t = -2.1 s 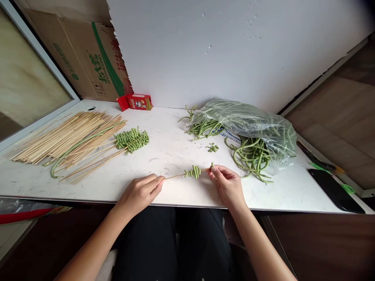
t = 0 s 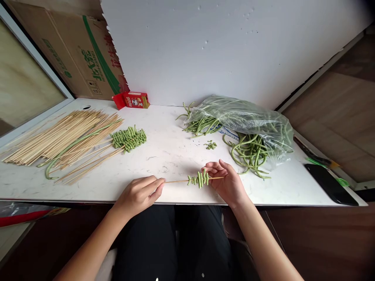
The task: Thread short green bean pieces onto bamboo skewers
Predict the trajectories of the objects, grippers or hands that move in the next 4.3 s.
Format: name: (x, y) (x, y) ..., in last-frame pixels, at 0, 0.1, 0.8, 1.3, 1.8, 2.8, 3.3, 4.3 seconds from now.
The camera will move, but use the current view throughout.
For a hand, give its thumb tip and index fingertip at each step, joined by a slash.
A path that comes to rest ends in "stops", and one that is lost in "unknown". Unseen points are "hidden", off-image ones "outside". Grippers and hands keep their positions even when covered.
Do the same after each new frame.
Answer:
bamboo skewer with green bean pieces: (196, 180) (196, 180) (194, 181) (193, 182) (194, 183) (192, 181) (189, 172) (155, 148)
short green bean piece: (207, 178) (207, 178) (205, 179) (203, 181) (203, 181) (203, 180) (199, 169) (162, 144)
left hand: (159, 185)/(166, 182) (159, 185)/(166, 182) (160, 185)/(166, 183) (160, 185)/(166, 184) (160, 187)/(165, 186) (160, 185)/(164, 186) (158, 180)/(162, 181) (131, 164)/(131, 162)
right hand: (219, 159)/(207, 166) (218, 159)/(206, 167) (207, 169)/(202, 168) (200, 174)/(200, 170) (201, 172)/(200, 168) (213, 143)/(213, 140) (217, 140)/(216, 145) (253, 159)/(247, 157)

